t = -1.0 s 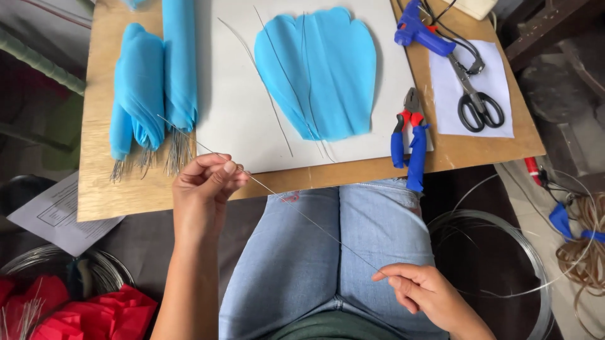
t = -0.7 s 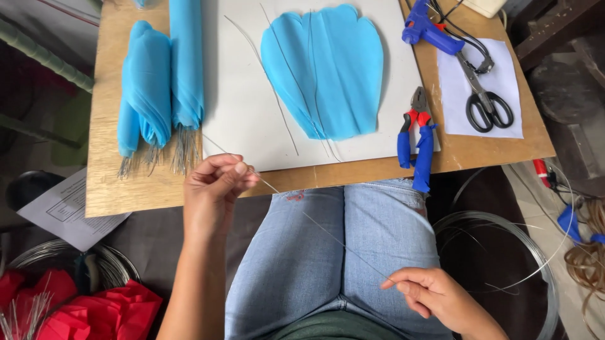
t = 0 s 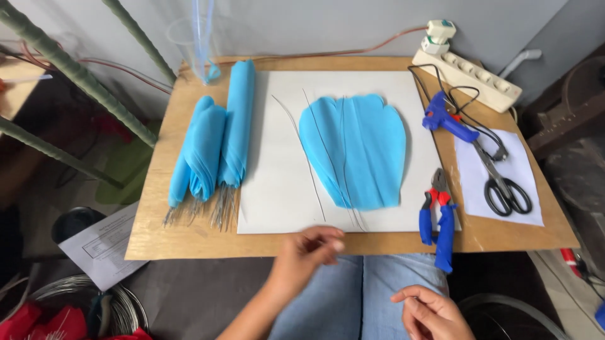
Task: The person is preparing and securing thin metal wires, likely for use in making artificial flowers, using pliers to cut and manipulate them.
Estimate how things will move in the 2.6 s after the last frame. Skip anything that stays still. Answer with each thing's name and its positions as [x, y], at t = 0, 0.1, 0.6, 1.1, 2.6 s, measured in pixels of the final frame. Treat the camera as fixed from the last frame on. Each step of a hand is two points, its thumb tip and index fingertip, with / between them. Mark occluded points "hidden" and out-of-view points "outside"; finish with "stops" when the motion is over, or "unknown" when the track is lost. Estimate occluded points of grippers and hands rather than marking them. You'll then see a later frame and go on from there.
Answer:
thin metal wire: [371, 253] [382, 231] [395, 219] [402, 229] [339, 287]
thin metal wire: [324, 147] [324, 147] [324, 147] [324, 152] [337, 277]
left hand: [339, 246]/[342, 235] [311, 211]/[314, 203] [319, 121]/[305, 126] [316, 134]/[310, 135] [322, 258]/[329, 248]
right hand: [408, 300]/[393, 302] [411, 286]/[396, 287] [411, 265]/[397, 261] [416, 269]/[401, 266] [365, 334]/[359, 331]

